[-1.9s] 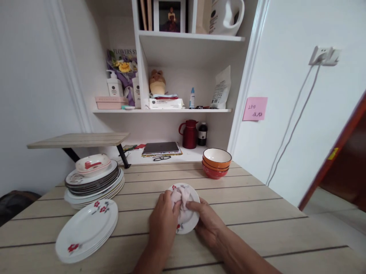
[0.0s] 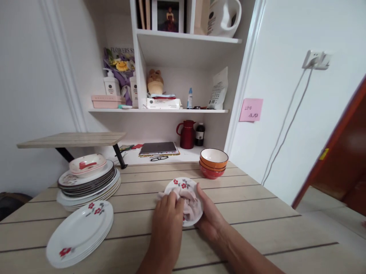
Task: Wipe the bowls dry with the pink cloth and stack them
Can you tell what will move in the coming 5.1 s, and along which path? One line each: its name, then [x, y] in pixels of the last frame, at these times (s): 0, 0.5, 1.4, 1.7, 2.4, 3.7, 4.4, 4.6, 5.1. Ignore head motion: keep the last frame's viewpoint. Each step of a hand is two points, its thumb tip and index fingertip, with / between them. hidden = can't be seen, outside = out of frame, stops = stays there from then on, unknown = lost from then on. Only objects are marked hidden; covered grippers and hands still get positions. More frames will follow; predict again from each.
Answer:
small round white plate with red flowers: [184, 202] [184, 202] [180, 205] [179, 207] [185, 200] [187, 199] [178, 210] [177, 210] [176, 214]
pink cloth: [187, 202] [183, 202] [191, 205] [179, 196] [187, 202] [187, 201] [186, 204] [175, 195] [180, 195]
left hand: [175, 209]/[183, 203] [170, 206]/[175, 200] [177, 211]/[186, 194] [166, 203]/[170, 192] [173, 210]/[176, 200] [171, 207]/[177, 191] [182, 209]/[189, 198] [171, 201]/[171, 191] [174, 202]/[175, 192]
right hand: [196, 183]/[181, 189] [194, 184]/[181, 189] [191, 184]/[177, 193] [190, 186]/[175, 191] [195, 184]/[182, 187] [196, 183]/[181, 186] [188, 187]/[175, 194] [187, 188]/[174, 191] [185, 189]/[171, 194]

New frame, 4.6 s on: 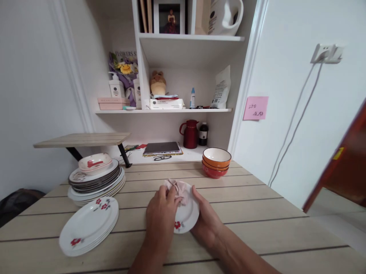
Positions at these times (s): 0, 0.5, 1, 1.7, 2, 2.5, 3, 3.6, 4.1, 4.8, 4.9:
small round white plate with red flowers: [180, 207] [178, 211] [183, 199] [183, 201] [180, 206] [179, 210] [187, 194] [182, 202] [192, 193] [182, 202] [190, 195]
pink cloth: [177, 193] [182, 193] [195, 204] [193, 202] [175, 193] [184, 195] [197, 202] [191, 199] [196, 206] [179, 192] [176, 192]
left hand: [174, 199]/[174, 189] [176, 200]/[178, 190] [188, 212]/[193, 201] [185, 209]/[189, 196] [171, 199]/[169, 197] [178, 203]/[180, 190] [188, 212]/[194, 198] [182, 207]/[189, 196] [186, 212]/[193, 206] [170, 198]/[174, 187] [170, 200]/[174, 193]
right hand: [189, 186]/[176, 189] [187, 187]/[173, 192] [194, 183]/[182, 189] [194, 183]/[180, 188] [191, 186]/[176, 190] [188, 187]/[174, 191] [199, 181]/[186, 183] [192, 183]/[179, 186] [202, 179]/[187, 182] [192, 185]/[177, 187] [200, 181]/[185, 181]

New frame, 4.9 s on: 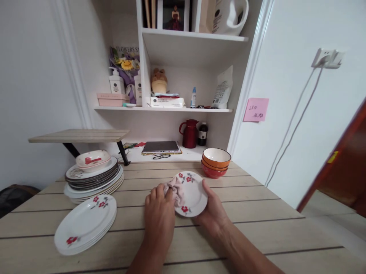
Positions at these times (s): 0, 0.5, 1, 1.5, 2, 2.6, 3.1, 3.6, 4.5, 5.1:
small round white plate with red flowers: [189, 194] [178, 207] [178, 210] [184, 194] [184, 196] [171, 199] [180, 199] [171, 193] [189, 197] [184, 202]
pink cloth: [175, 191] [175, 189] [185, 195] [199, 200] [193, 197] [183, 203] [180, 198] [194, 196] [206, 188] [196, 194]
left hand: [169, 199]/[173, 192] [168, 197]/[169, 186] [176, 202]/[180, 188] [191, 214]/[201, 204] [174, 190]/[169, 175] [169, 194]/[172, 187] [175, 191]/[181, 188] [164, 188]/[168, 182] [191, 199]/[191, 190] [185, 197]/[185, 197]
right hand: [199, 180]/[185, 180] [187, 187]/[173, 190] [187, 187]/[173, 191] [196, 182]/[184, 188] [192, 184]/[187, 183] [197, 181]/[201, 175] [181, 200]/[177, 193] [192, 182]/[190, 183] [202, 176]/[196, 183] [190, 187]/[190, 186]

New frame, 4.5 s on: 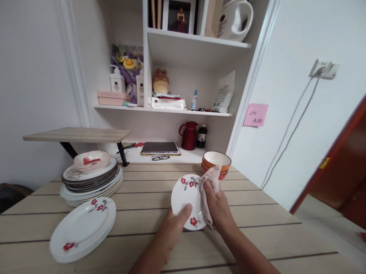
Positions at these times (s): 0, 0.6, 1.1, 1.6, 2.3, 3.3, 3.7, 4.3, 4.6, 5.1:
small round white plate with red flowers: [190, 202] [186, 206] [190, 225] [185, 207] [182, 209] [182, 204] [177, 206] [176, 201] [184, 208] [179, 202]
pink cloth: [208, 193] [198, 198] [197, 202] [198, 198] [197, 199] [205, 198] [210, 188] [178, 207] [181, 198] [181, 215]
left hand: [193, 204]/[193, 194] [187, 201]/[186, 200] [190, 217]/[191, 212] [182, 199]/[180, 195] [182, 200]/[179, 195] [180, 199]/[180, 196] [174, 201]/[176, 198] [173, 193]/[181, 191] [176, 196]/[186, 195] [174, 194]/[185, 193]
right hand: [204, 180]/[197, 187] [192, 191]/[191, 190] [189, 207]/[187, 199] [190, 196]/[190, 190] [189, 197]/[189, 191] [204, 181]/[201, 181] [225, 176]/[206, 171] [187, 216]/[176, 197] [184, 204]/[174, 196] [191, 218]/[179, 209]

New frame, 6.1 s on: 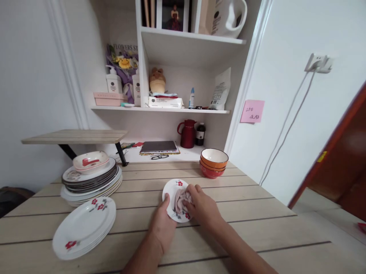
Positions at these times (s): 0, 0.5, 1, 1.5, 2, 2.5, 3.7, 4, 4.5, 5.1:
pink cloth: [182, 201] [181, 194] [178, 199] [177, 212] [184, 208] [193, 199] [185, 199] [180, 218] [185, 210] [186, 202]
left hand: [173, 192]/[182, 190] [173, 191]/[180, 189] [175, 191]/[181, 189] [172, 189]/[184, 190] [168, 190]/[182, 190] [167, 190]/[180, 189] [171, 191]/[181, 188] [170, 190]/[183, 190] [167, 191]/[181, 189] [165, 190]/[180, 187]
right hand: [188, 201]/[187, 194] [188, 196]/[178, 187] [183, 199]/[174, 189] [181, 209]/[170, 200] [191, 214]/[180, 205] [199, 202]/[189, 193] [190, 195]/[183, 187] [182, 210]/[171, 202] [188, 209]/[181, 202] [191, 201]/[184, 194]

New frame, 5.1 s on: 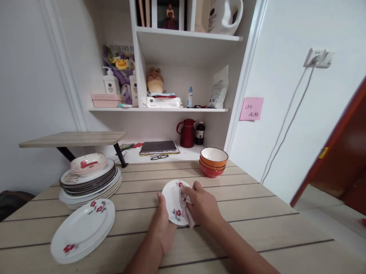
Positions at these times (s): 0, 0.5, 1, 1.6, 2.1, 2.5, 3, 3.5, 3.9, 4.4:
small round white plate with red flowers: [178, 202] [182, 207] [183, 204] [185, 204] [184, 204] [178, 202] [181, 203] [184, 209] [178, 203] [177, 202]
pink cloth: [185, 203] [181, 201] [177, 214] [179, 225] [179, 228] [184, 201] [184, 199] [177, 198] [176, 204] [176, 201]
left hand: [164, 191]/[180, 188] [167, 190]/[182, 188] [170, 191]/[183, 190] [169, 192]/[185, 195] [169, 192]/[186, 193] [167, 191]/[182, 188] [168, 191]/[182, 188] [167, 190]/[184, 189] [163, 190]/[183, 188] [161, 190]/[179, 186]
right hand: [191, 202]/[184, 194] [185, 194]/[178, 185] [179, 202]/[171, 194] [179, 212]/[168, 203] [181, 217]/[172, 207] [189, 197]/[183, 189] [188, 194]/[182, 184] [182, 197]/[175, 188] [182, 210]/[172, 196] [180, 204]/[173, 187]

